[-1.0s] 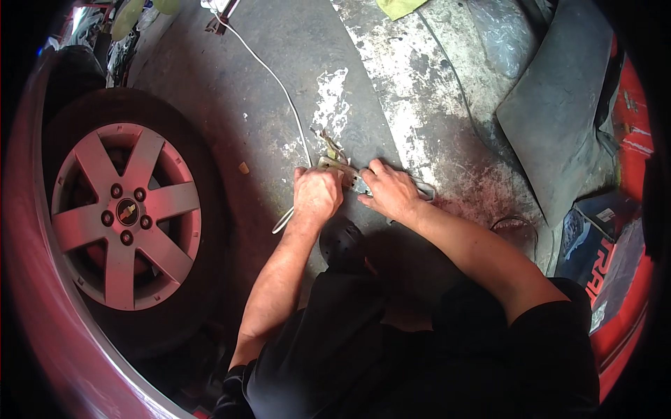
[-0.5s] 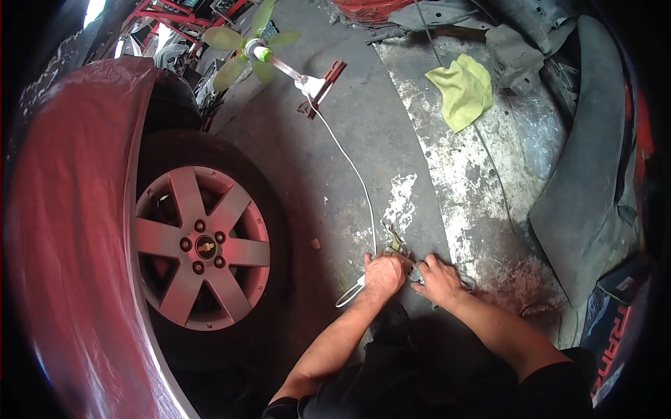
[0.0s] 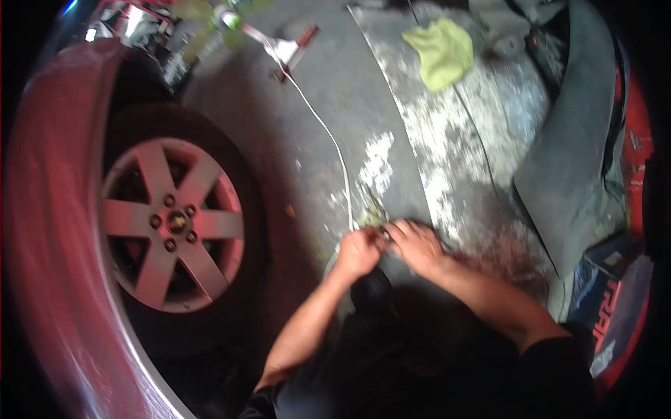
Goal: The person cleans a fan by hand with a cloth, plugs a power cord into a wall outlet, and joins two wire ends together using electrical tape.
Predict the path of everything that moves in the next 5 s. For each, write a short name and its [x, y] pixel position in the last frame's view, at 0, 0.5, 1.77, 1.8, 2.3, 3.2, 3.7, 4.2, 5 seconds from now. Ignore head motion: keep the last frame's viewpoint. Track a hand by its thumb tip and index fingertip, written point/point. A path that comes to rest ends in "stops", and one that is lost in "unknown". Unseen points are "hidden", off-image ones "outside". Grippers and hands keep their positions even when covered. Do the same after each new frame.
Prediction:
white power cord with plug: [375, 237] [387, 260] [371, 224] [372, 223] [371, 230] [370, 226] [368, 224] [348, 221] [363, 220]
left hand: [380, 238]/[377, 238] [385, 264]/[384, 263] [378, 224]/[370, 231] [378, 225]/[371, 231] [381, 233]/[379, 233] [377, 231]/[375, 230] [376, 232]/[373, 232] [351, 225]/[348, 227] [370, 225]/[365, 223]
right hand: [392, 248]/[393, 227] [400, 263]/[399, 258] [398, 250]/[401, 226] stops

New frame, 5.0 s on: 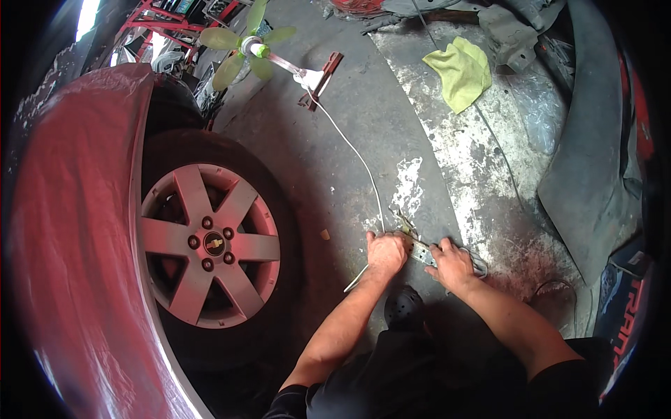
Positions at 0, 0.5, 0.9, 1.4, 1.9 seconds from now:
white power cord with plug: [397, 242] [396, 243] [413, 248] [426, 257] [428, 256]
left hand: [404, 247]/[399, 245] [405, 244]/[398, 241] [413, 252]/[409, 251] [430, 262]/[427, 257] [439, 266]/[428, 250]
right hand: [429, 270]/[435, 250] [431, 273]/[437, 247] [431, 270]/[436, 247] [446, 271]/[449, 258] [447, 274]/[451, 257]

